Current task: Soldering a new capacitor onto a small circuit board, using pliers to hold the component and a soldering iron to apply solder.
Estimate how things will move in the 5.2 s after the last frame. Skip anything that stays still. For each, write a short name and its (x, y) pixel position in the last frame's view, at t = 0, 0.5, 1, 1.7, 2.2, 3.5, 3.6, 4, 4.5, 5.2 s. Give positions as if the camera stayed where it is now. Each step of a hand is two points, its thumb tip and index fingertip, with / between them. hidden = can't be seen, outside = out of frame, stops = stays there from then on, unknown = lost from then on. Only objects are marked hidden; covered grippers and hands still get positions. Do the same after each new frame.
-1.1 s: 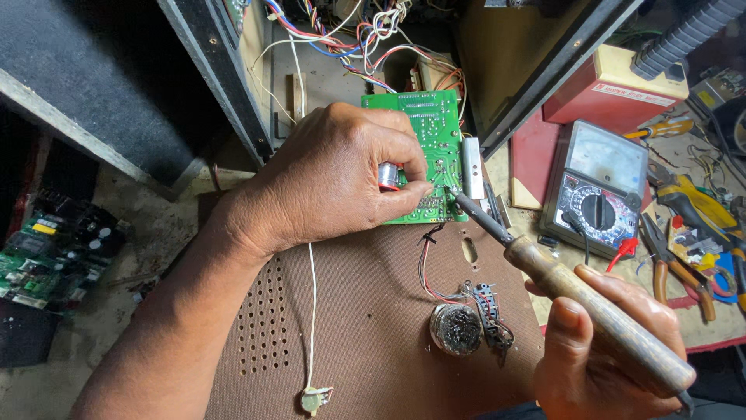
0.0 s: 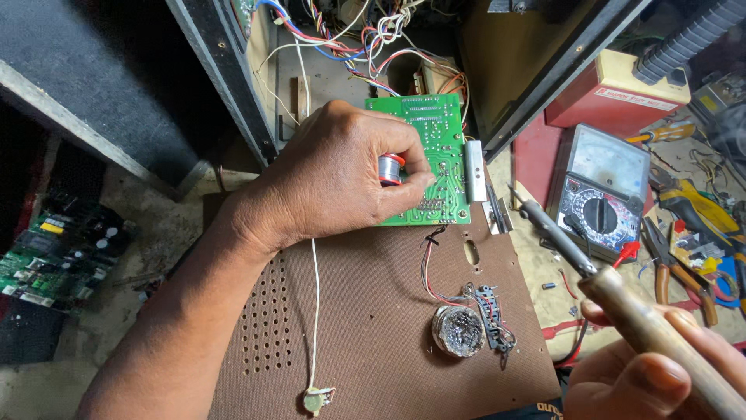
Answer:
wooden-handled soldering iron: (635, 318) (710, 301) (735, 301) (736, 288) (730, 306) (722, 304) stops
right hand: (688, 367)/(659, 319) (673, 311)/(712, 321) (710, 297)/outside (708, 289)/outside (712, 286)/(716, 277) (707, 287)/(691, 274) stops

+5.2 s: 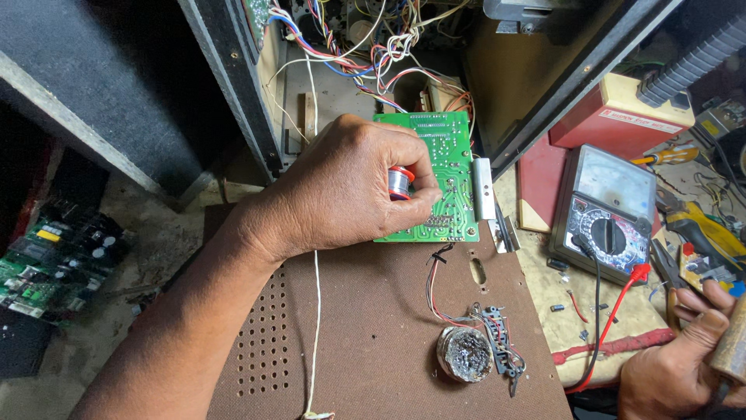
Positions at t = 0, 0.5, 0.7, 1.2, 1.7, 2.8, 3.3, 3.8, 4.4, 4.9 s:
wooden-handled soldering iron: (739, 329) (739, 331) (739, 331) (738, 332) (737, 333) (742, 327) (745, 319) outside outside outside
red spool of solder wire: (399, 183) (399, 182) (400, 183) (400, 183) (400, 183) (399, 185) (399, 184) (392, 166) (386, 341) (386, 330)
left hand: (423, 186)/(415, 197) (424, 185)/(415, 198) (424, 186)/(415, 198) (423, 188)/(417, 199) (423, 186)/(416, 199) (422, 189)/(416, 201) (425, 188)/(419, 200) (435, 189)/(434, 193) (428, 336)/(427, 313) (400, 343)/(406, 302)
right hand: (724, 313)/(708, 292) (722, 312)/(706, 292) (723, 313)/(705, 291) (723, 312)/(705, 292) (723, 313)/(705, 290) (724, 313)/(705, 292) (724, 312)/(718, 294) outside outside outside

